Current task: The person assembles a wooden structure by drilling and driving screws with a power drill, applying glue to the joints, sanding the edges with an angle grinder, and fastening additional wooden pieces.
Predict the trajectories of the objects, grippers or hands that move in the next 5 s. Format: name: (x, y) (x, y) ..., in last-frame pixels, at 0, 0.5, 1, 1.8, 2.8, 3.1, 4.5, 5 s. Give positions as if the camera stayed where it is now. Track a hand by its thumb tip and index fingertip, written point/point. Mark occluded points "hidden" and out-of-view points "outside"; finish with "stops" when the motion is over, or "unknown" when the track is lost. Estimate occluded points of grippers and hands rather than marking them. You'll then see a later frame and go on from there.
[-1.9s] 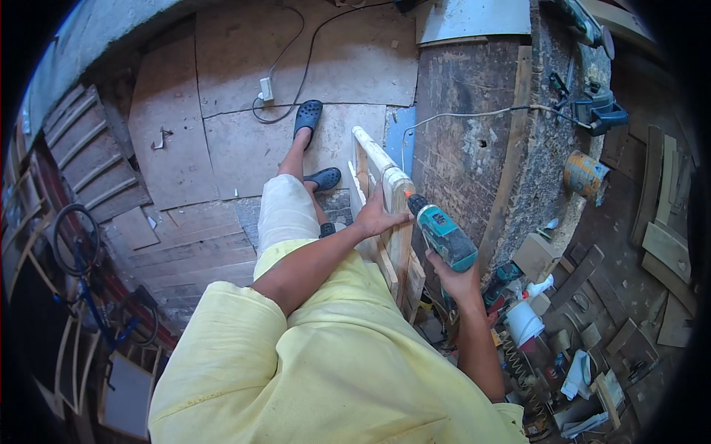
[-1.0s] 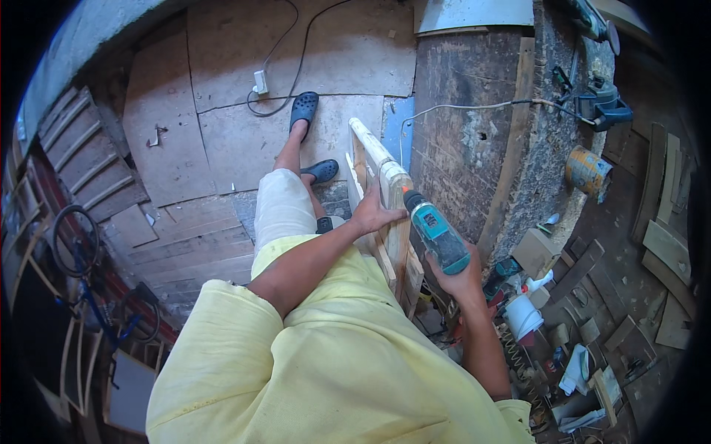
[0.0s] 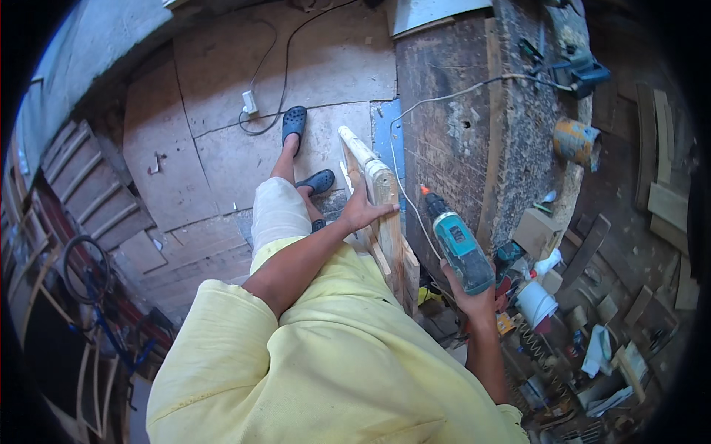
wooden folding chair frame: (381, 222) (387, 248) (387, 246) (376, 228) (390, 230) (390, 254) (374, 241) (382, 251)
teal cordless drill with orange bit collar: (460, 249) (484, 250) (517, 168) (526, 193) stops
left hand: (396, 207)/(372, 172) (380, 201)/(378, 169) (365, 164)/(362, 150) (363, 206)/(371, 167) (373, 209)/(374, 177) (363, 190)/(367, 182) (356, 171)/(355, 166) (365, 188)/(361, 182)
right hand: (442, 265)/(449, 257) (463, 261)/(478, 251) (504, 184)/(523, 181) (361, 217)/(385, 201) (368, 216)/(385, 205) (368, 202)/(373, 193) (495, 314)/(493, 312) (491, 328)/(492, 329)

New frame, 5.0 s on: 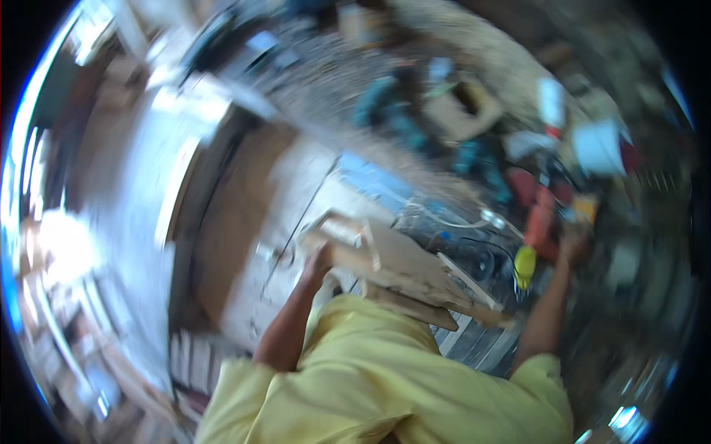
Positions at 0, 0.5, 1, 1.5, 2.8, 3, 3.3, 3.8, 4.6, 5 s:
wooden folding chair frame: (394, 270) (370, 267) (373, 273) (377, 265) (363, 268) (350, 263) (349, 260) (348, 256) (342, 255) (340, 251)
teal cordless drill with black chuck: (480, 166) (480, 166) (480, 166) (480, 166) (405, 261) (360, 264) (354, 263) (331, 263) (310, 255) (299, 249)
small metal screw: hidden (303, 242) hidden hidden (319, 238) (324, 239) (335, 238) (337, 236) (330, 231) (330, 228)
left hand: (321, 248)/(328, 243) (331, 244)/(322, 239) (344, 239)/(325, 229) (322, 251)/(318, 239) (332, 244)/(313, 244) (331, 246)/(312, 243) (338, 245)/(318, 243) (340, 244)/(318, 242) (333, 240)/(312, 239) (332, 238)/(313, 238)
right hand: (574, 222)/(579, 220) (311, 242)/(311, 238) (309, 244)/(310, 240) (313, 247)/(310, 223) (393, 288)/(399, 270) (356, 289)/(360, 272) (353, 287)/(350, 268) (332, 286)/(335, 273) (317, 276)/(314, 256) (307, 270)/(303, 250)

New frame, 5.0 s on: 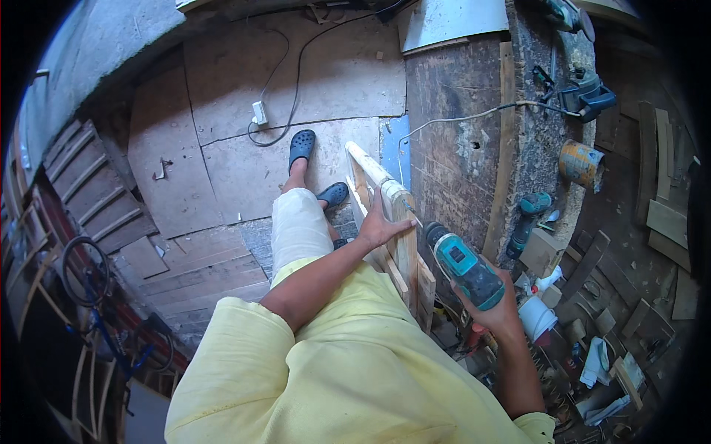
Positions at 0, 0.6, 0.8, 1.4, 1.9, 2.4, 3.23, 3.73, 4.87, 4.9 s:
wooden folding chair frame: (398, 233) (397, 228) (397, 227) (395, 229) (396, 222) (396, 223) (395, 220) stops
teal cordless drill with black chuck: (465, 269) (466, 270) (468, 272) (461, 271) (460, 271) (459, 271) (457, 274) (457, 287) (445, 293) (444, 292)
left hand: (412, 225)/(373, 188) (394, 217)/(418, 198) (394, 218)/(416, 204) (389, 210)/(416, 199) stops
right hand: (458, 290)/(468, 273) (459, 291)/(467, 274) (457, 295)/(467, 281) (453, 288)/(463, 280) (448, 286)/(463, 276) (441, 297)/(465, 283) (445, 290)/(460, 278) (451, 305)/(461, 293) (457, 300)/(457, 292) (457, 298)/(457, 291)

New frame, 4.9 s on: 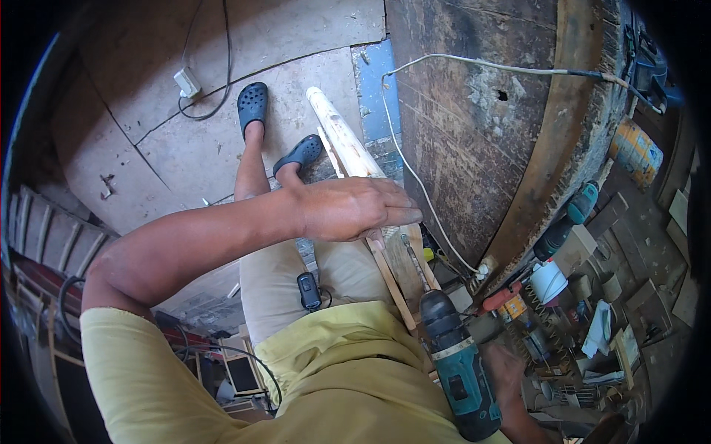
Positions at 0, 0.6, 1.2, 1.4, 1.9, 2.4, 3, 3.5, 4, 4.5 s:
wooden folding chair frame: (394, 246) (397, 244) (397, 244) (392, 246) (386, 246) (413, 288) (407, 286) (403, 289) (396, 275) (399, 277)
teal cordless drill with black chuck: (462, 375) (464, 374) (466, 375) (457, 374) (461, 371) (482, 379) (524, 273) (526, 255) stops
left hand: (379, 243)/(421, 212) (379, 222)/(416, 211) (378, 227)/(417, 210) (377, 238)/(415, 213) (377, 244)/(405, 200) (403, 278)/(421, 231) (386, 241)/(381, 199) (366, 286)/(399, 268) (370, 311)/(382, 305) (371, 320)/(380, 311)
right hand: (476, 365)/(477, 356) (478, 365)/(476, 349) (476, 371)/(479, 351) (473, 368)/(478, 341) (462, 372)/(471, 335) (471, 375)/(492, 350) (504, 278)/(530, 274) (491, 283)/(520, 276) (419, 314)/(422, 295) (420, 311)/(425, 295)

